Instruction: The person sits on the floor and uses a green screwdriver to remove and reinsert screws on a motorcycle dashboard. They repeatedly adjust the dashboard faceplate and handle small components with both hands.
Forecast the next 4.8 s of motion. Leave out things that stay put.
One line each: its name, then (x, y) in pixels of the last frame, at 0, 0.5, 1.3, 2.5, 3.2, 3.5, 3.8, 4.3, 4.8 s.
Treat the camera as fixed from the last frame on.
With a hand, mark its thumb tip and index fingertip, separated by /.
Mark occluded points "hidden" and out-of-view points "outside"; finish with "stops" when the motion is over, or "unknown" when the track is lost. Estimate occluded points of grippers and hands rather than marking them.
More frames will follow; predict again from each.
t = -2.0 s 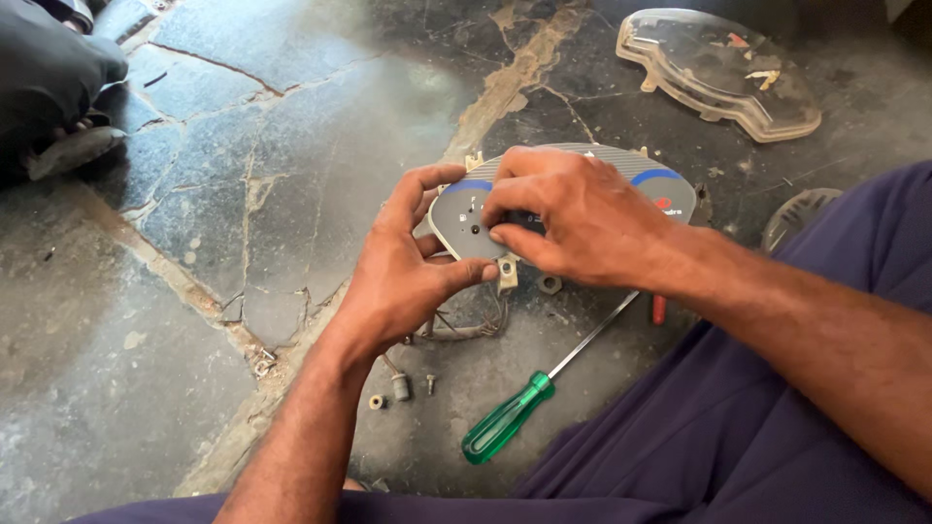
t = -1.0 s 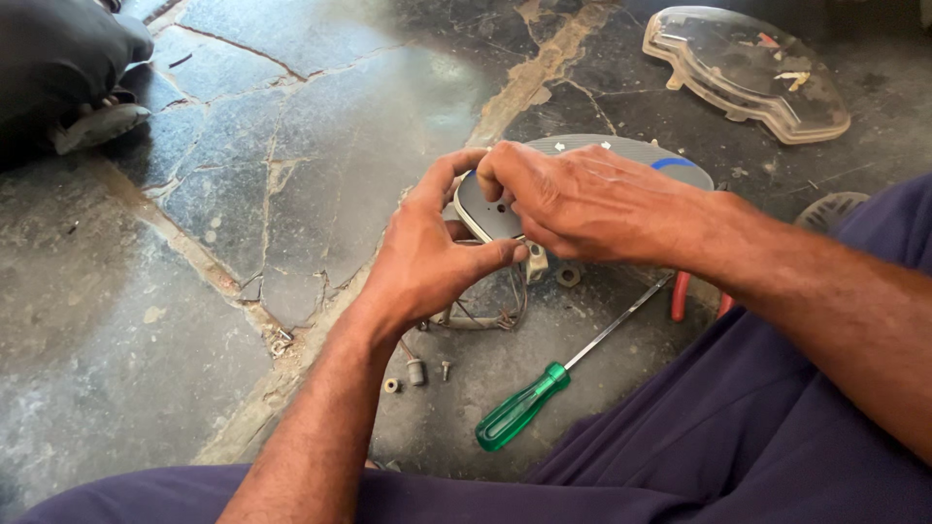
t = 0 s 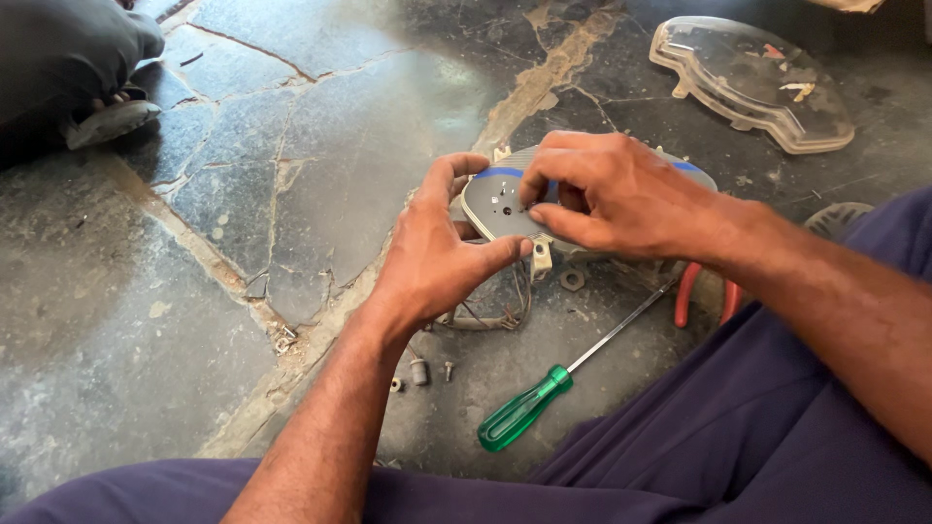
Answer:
grey speedometer faceplate with blue stripe: (590, 189) (587, 185) (589, 185) (587, 187) (581, 190) (567, 200) (556, 212) (545, 195) (527, 176)
white dashboard housing with wires: (580, 217) (578, 214) (580, 216) (578, 216) (572, 222) (555, 229) (548, 237) (526, 235) (523, 230)
left hand: (522, 250)/(478, 162) (522, 252)/(475, 154) (501, 239)/(472, 173) (521, 252)/(474, 160) (518, 240)/(467, 168) (513, 257)/(464, 163) (516, 262)/(461, 172) (455, 167)/(472, 166) (461, 174)/(477, 148)
right hand: (538, 220)/(530, 197) (526, 210)/(526, 195) (533, 208)/(527, 190) (537, 214)/(528, 191) (545, 234)/(528, 193) (539, 236)/(527, 198) (540, 259)/(520, 211) (521, 252)/(519, 193) (528, 218)/(526, 180)

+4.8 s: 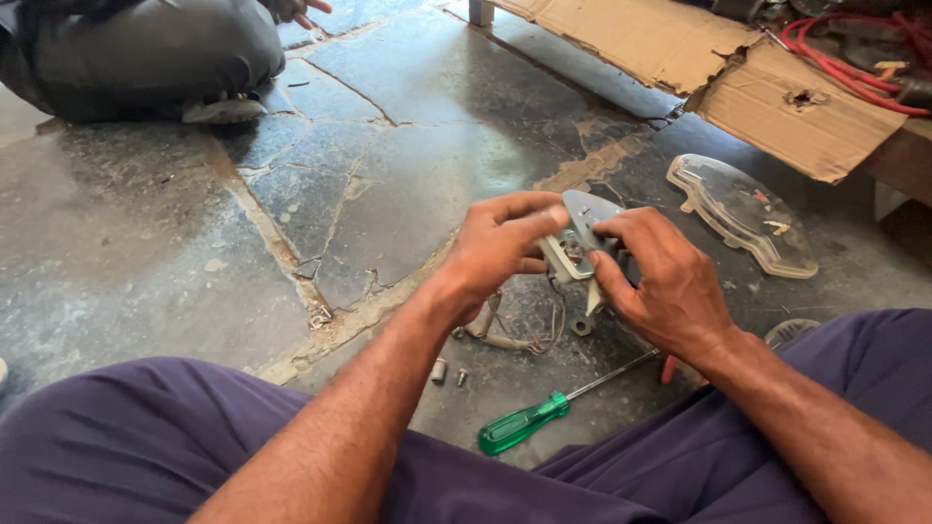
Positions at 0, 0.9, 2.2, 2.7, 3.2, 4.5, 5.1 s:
grey speedometer faceplate with blue stripe: (604, 226) (624, 228) (638, 242) stops
white dashboard housing with wires: (590, 265) (603, 267) (606, 273) stops
left hand: (564, 209)/(565, 200) (565, 250)/(562, 223) (565, 265)/(566, 238) (563, 273)/(559, 244) (566, 273)/(550, 245) stops

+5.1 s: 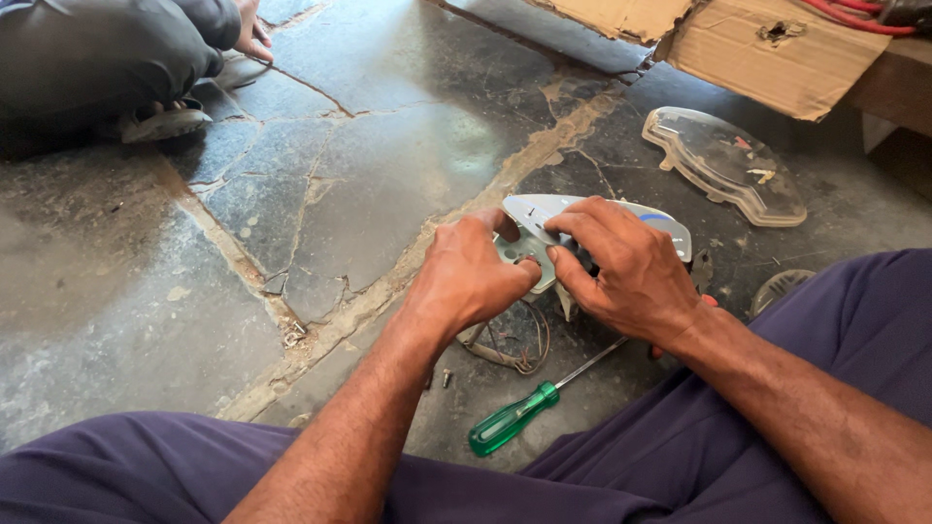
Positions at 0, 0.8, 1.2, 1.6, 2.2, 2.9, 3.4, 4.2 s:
grey speedometer faceplate with blue stripe: (599, 230) (601, 225) (600, 229) (601, 229) (606, 231) (614, 234) (614, 233) (583, 201)
left hand: (530, 262)/(511, 235) (515, 216)/(518, 225) (515, 214)/(514, 222) (516, 218)/(510, 234) (523, 209)/(520, 215) (531, 185)/(522, 230) (501, 215)/(518, 220) (519, 238)/(515, 216)
right hand: (555, 255)/(554, 222) (544, 290)/(554, 258) (542, 346)/(532, 242) (529, 332)/(521, 244) (498, 317)/(522, 221) (502, 337)/(532, 230) (539, 345)/(512, 264) (621, 219)/(614, 186)

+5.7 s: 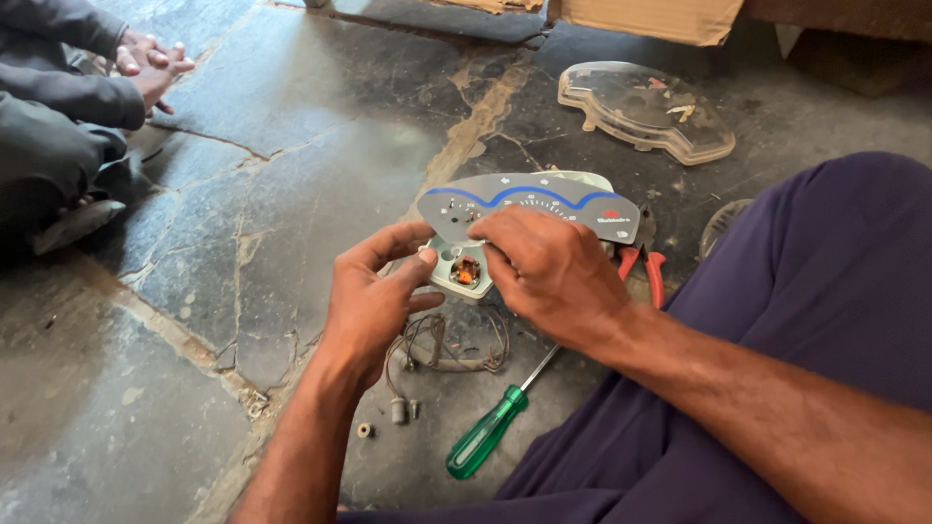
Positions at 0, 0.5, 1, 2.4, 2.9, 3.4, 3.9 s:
left hand: (431, 255)/(434, 231) (442, 256)/(443, 250) (448, 264)/(442, 255) (445, 271)/(441, 260) (461, 269)/(408, 228) (466, 279)/(430, 236) (461, 275)/(435, 233)
right hand: (488, 248)/(477, 229) (473, 280)/(470, 269) (471, 281)/(475, 258) (489, 266)/(476, 231) (487, 268)/(475, 233) (484, 270)/(471, 234) (485, 270)/(469, 228)

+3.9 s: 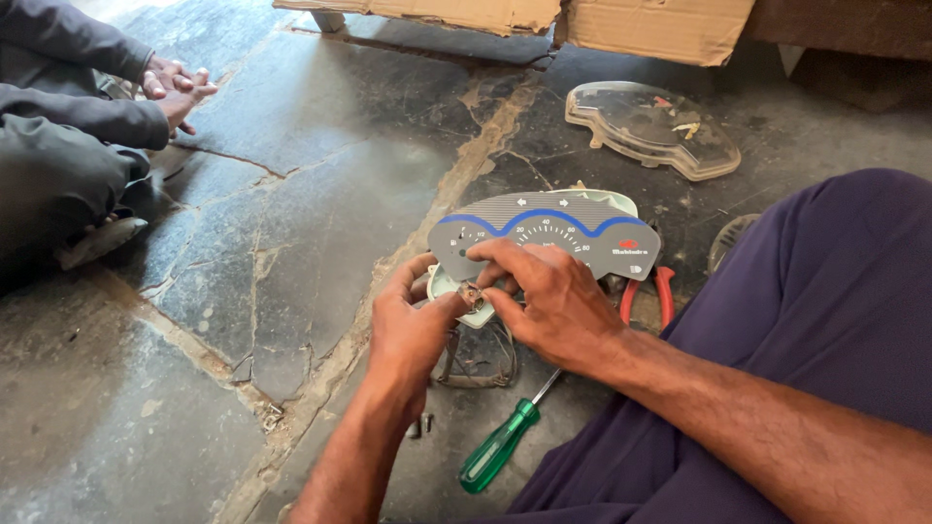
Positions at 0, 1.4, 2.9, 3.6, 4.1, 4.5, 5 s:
grey speedometer faceplate with blue stripe: (545, 236) (544, 234) (527, 236) stops
left hand: (466, 298)/(441, 256) (443, 289)/(442, 255) (442, 289)/(436, 252) (428, 300)/(431, 254) (430, 292)/(439, 251) (434, 285)/(437, 247) (438, 280)/(439, 253)
right hand: (490, 294)/(474, 253) (490, 299)/(475, 247) (505, 284)/(478, 257) (511, 302)/(477, 281) (512, 310)/(482, 294) (506, 300)/(485, 273) (507, 301)/(488, 272)

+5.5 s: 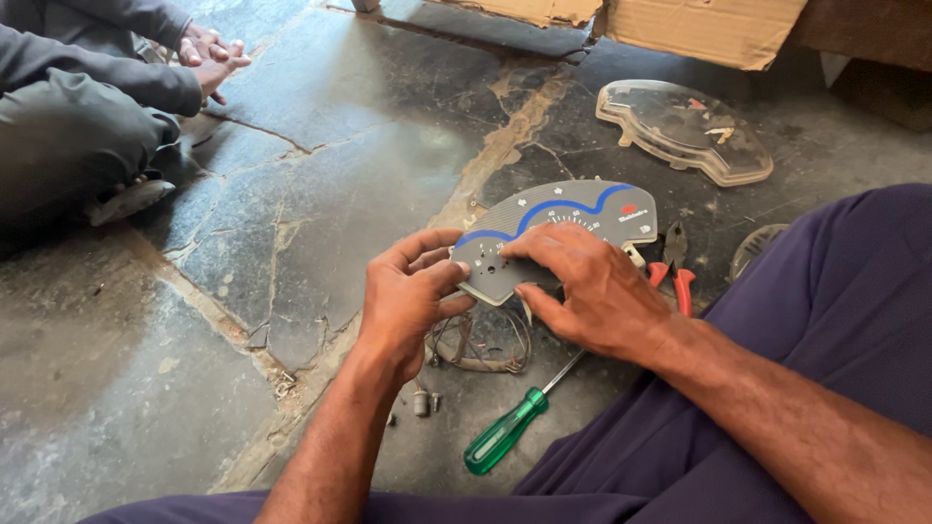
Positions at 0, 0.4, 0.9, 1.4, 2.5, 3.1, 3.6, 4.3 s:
left hand: (461, 267)/(461, 237) (459, 266)/(460, 242) (463, 262)/(461, 263) (459, 266)/(455, 267) (509, 303)/(458, 238) (510, 296)/(459, 234) (507, 293)/(456, 234) (471, 268)/(461, 247)
right hand: (522, 294)/(510, 249) (523, 296)/(511, 257) (528, 294)/(511, 256) (526, 300)/(504, 265) (521, 299)/(501, 266) (519, 291)/(502, 272) (525, 296)/(499, 275) (524, 303)/(496, 282)

